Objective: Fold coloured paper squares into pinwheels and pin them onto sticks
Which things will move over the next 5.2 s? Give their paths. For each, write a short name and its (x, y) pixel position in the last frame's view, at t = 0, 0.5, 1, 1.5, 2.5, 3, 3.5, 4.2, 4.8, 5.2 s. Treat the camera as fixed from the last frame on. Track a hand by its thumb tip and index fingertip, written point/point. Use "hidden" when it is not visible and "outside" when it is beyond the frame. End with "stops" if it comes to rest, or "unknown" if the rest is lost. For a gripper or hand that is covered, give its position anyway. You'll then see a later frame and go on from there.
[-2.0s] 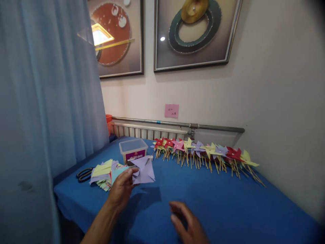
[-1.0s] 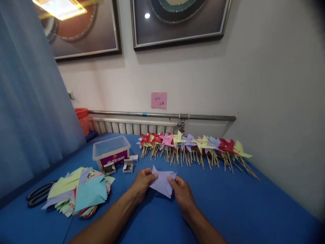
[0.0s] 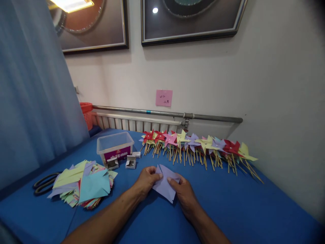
lavender paper square: (166, 183) (163, 179) (164, 181) (165, 183) (168, 185) (170, 182) (170, 183) (171, 179) (177, 177) (173, 178)
left hand: (166, 176)/(161, 174) (163, 172)/(159, 171) (164, 173)/(161, 172) (164, 174)/(160, 173) (161, 175)/(165, 177) (162, 176)/(168, 175) (159, 175)/(166, 172) (162, 170)/(158, 174) (163, 176)/(161, 177) (162, 173)/(159, 172)

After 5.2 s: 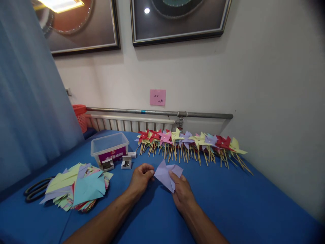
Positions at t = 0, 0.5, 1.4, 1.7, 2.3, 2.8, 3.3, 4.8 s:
lavender paper square: (168, 175) (168, 176) (165, 178) (165, 177) (166, 176) (165, 179) (163, 180) (163, 181)
left hand: (156, 171)/(154, 170) (158, 171)/(155, 170) (157, 174)/(158, 174) (156, 173)/(157, 172) (155, 175)/(156, 171) (159, 177)/(158, 175) (159, 176)/(158, 181) (155, 176)/(156, 173)
right hand: (167, 168)/(168, 168) (166, 169)/(168, 169) (163, 172)/(163, 170) (164, 171)/(164, 170) (164, 171)/(165, 169) (162, 173)/(161, 170) (159, 175)/(160, 173) (160, 174)/(160, 173)

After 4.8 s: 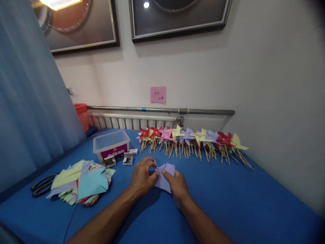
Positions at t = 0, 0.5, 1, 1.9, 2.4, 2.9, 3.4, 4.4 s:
lavender paper square: (164, 176) (171, 172) (169, 170) (163, 172) (163, 171) (164, 171) (164, 172) (165, 174)
left hand: (156, 172)/(157, 169) (168, 180)/(169, 181) (161, 173)/(162, 178) (156, 172)/(154, 178) (157, 173)/(154, 178) (157, 173)/(155, 173) (156, 168)/(155, 162) (156, 171)/(162, 172)
right hand: (161, 170)/(161, 169) (166, 166)/(167, 166) (164, 166)/(165, 165) (161, 168)/(159, 166) (161, 168)/(161, 167) (162, 168)/(161, 167) (163, 167)/(162, 166) (161, 167)/(159, 167)

